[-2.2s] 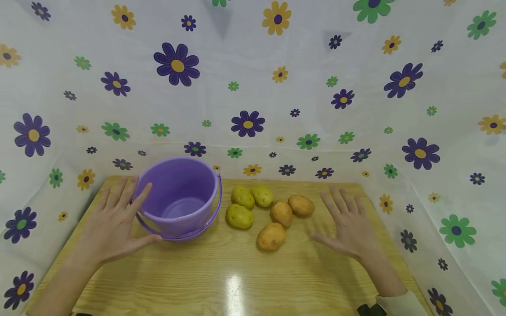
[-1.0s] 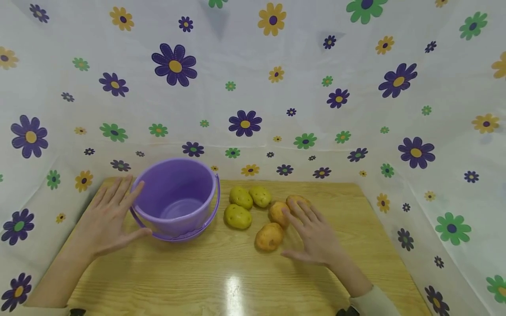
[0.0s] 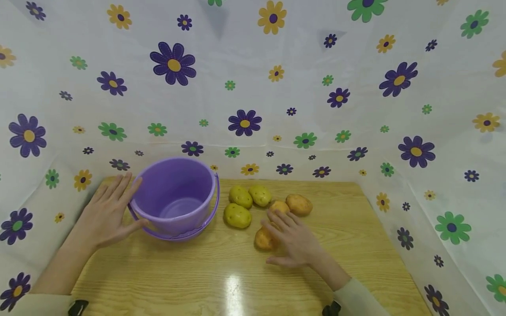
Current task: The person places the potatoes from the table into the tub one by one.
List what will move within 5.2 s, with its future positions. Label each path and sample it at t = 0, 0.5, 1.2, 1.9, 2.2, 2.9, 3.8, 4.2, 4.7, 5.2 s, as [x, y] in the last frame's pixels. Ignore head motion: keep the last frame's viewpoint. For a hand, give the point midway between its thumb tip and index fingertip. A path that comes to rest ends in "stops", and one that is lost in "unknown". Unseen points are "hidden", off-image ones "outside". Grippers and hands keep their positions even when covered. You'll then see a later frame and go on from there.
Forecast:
orange-brown potato: [267, 237] [267, 237] [266, 237] [266, 238] [267, 238] [262, 233] [253, 220] [249, 211] [234, 203] [219, 198]
right hand: [265, 237] [264, 238] [264, 236] [263, 239] [263, 239] [260, 232] [250, 220] [247, 211] [232, 203] [218, 199]

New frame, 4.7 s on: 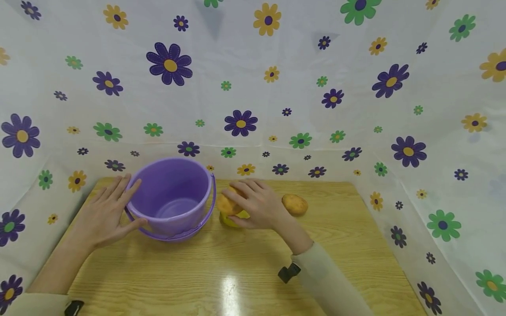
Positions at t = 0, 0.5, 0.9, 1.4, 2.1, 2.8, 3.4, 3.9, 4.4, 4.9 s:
orange-brown potato: [230, 203] [215, 197] [205, 194] [190, 193] [181, 188] [179, 189] [165, 210] stops
right hand: [228, 203] [214, 199] [203, 195] [189, 194] [182, 189] [180, 191] [180, 189] [190, 189] [203, 192] [216, 195]

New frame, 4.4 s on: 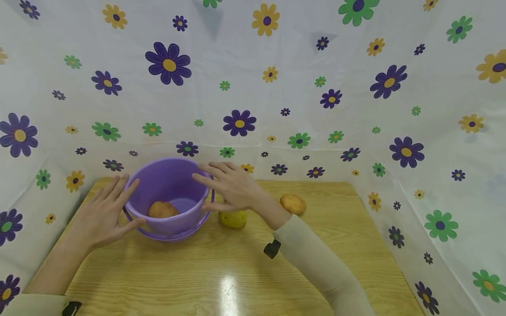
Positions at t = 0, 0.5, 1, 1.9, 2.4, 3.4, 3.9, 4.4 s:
right hand: [202, 192] [214, 195] [232, 198] [261, 203] [269, 206] [283, 206] stops

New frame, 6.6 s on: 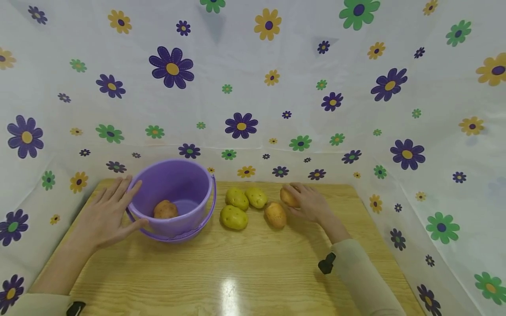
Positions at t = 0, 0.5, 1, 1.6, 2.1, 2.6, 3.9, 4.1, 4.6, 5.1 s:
orange-brown potato: [290, 197] [282, 193] [273, 190] [257, 186] [245, 180] [234, 178] [205, 181] [202, 182] [193, 183] [183, 187]
right hand: [285, 195] [278, 192] [269, 190] [253, 186] [242, 178] [230, 177] [202, 181] [199, 181] [191, 184] [182, 188]

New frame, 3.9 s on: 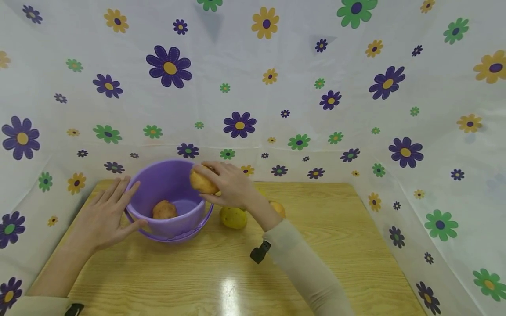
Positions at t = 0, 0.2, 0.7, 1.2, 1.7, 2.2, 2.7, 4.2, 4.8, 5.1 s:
orange-brown potato: [204, 181] [201, 182] [192, 183] [181, 187] [178, 189] [178, 191] [177, 191] [186, 205] stops
right hand: [201, 181] [197, 181] [190, 183] [180, 188] [175, 190] [175, 192] [175, 193] [207, 187] [224, 195] [231, 200]

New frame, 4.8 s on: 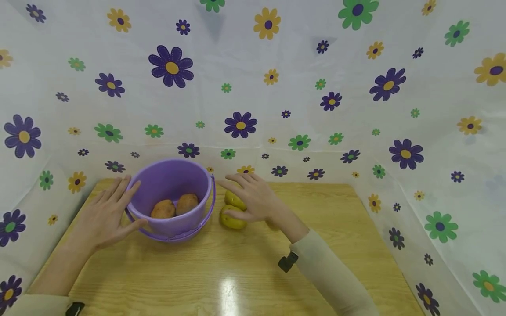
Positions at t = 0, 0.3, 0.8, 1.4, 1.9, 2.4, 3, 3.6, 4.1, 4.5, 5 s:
orange-brown potato: [272, 224] [272, 224] [272, 224] [272, 224] [272, 224] [272, 224] [270, 217] [271, 217] [271, 218] [271, 217] [266, 214]
right hand: [224, 195] [232, 199] [245, 205] [256, 211] [262, 213] [265, 213] [267, 212] [268, 214] [267, 214] [266, 213] [261, 210]

